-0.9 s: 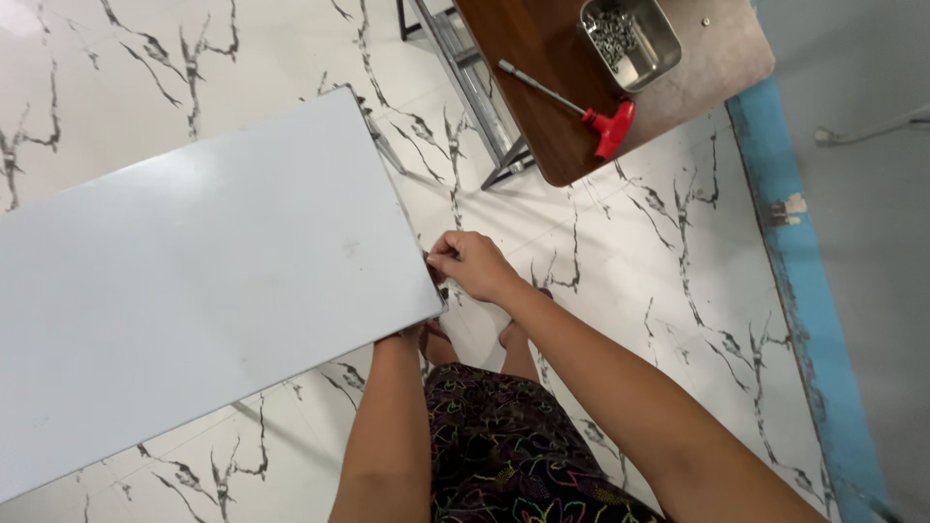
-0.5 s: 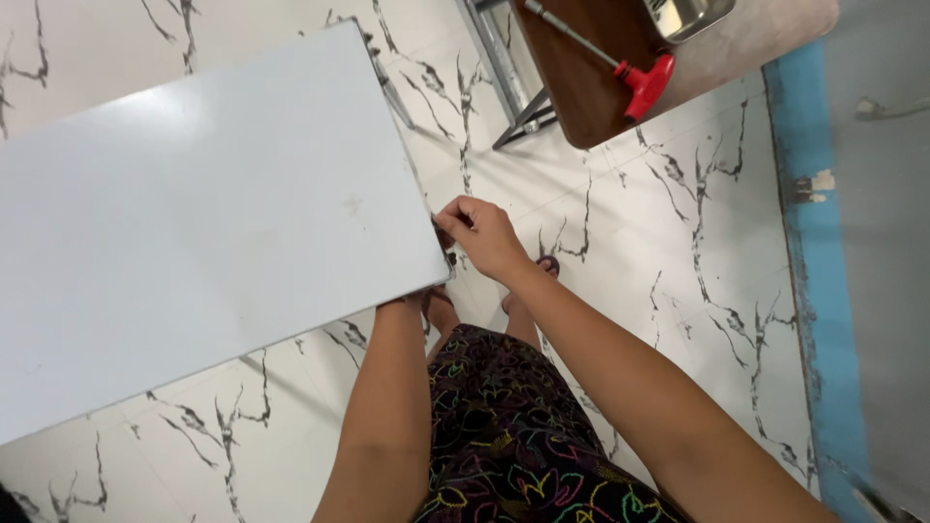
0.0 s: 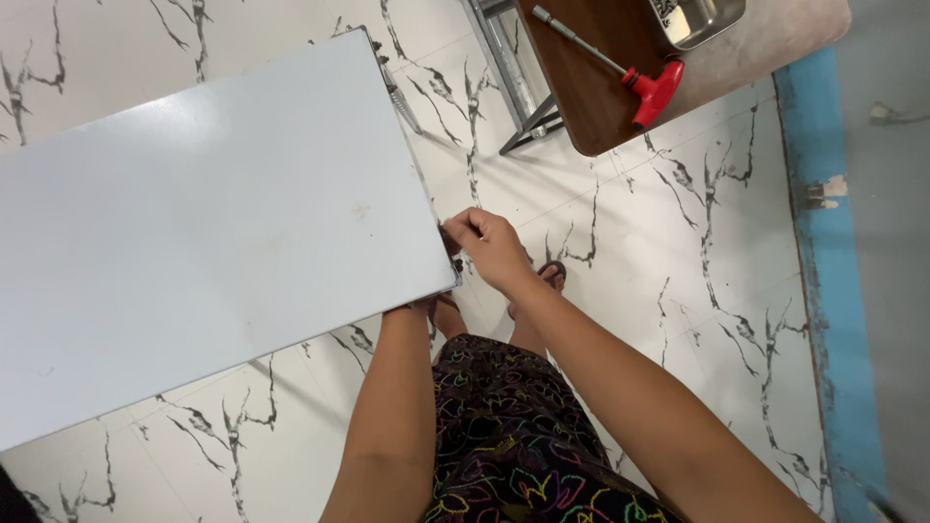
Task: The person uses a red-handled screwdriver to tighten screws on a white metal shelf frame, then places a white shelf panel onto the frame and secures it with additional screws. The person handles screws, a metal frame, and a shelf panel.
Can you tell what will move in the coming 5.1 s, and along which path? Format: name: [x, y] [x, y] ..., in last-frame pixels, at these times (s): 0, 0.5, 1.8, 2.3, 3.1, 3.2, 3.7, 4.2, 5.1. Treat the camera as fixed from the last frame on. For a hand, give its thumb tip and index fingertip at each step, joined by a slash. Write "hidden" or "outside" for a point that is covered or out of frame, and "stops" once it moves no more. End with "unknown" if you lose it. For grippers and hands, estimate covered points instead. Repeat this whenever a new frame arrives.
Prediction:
right hand: [448, 226]/[446, 234] [449, 230]/[448, 236] [448, 227]/[446, 216] [449, 227]/[446, 215] [443, 222]/[444, 230] [446, 226]/[446, 229] [456, 228]/[451, 224] [447, 229]/[444, 226] [449, 232]/[445, 229]

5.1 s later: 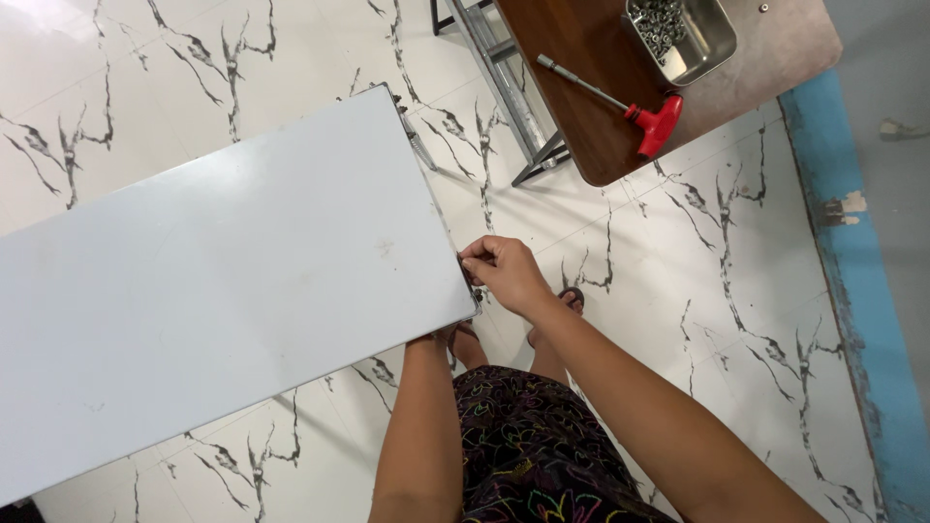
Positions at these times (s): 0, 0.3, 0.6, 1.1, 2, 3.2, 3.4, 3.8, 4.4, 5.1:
left hand: [437, 259]/[442, 262] [437, 260]/[443, 262] [437, 261]/[443, 263] [439, 261]/[445, 264] [529, 339]/[519, 338] [527, 320]/[534, 309] [485, 359]/[496, 358] [451, 314]/[455, 307] [455, 276]/[453, 275] [453, 273]/[458, 271]
right hand: [468, 262]/[463, 259] [474, 252]/[463, 253] [462, 255]/[463, 259] [465, 261]/[468, 255] [557, 272]/[548, 285] [612, 138]/[607, 146] [538, 236]/[532, 237] [488, 282]/[487, 290] [483, 292]/[481, 292] [482, 294]/[480, 289]

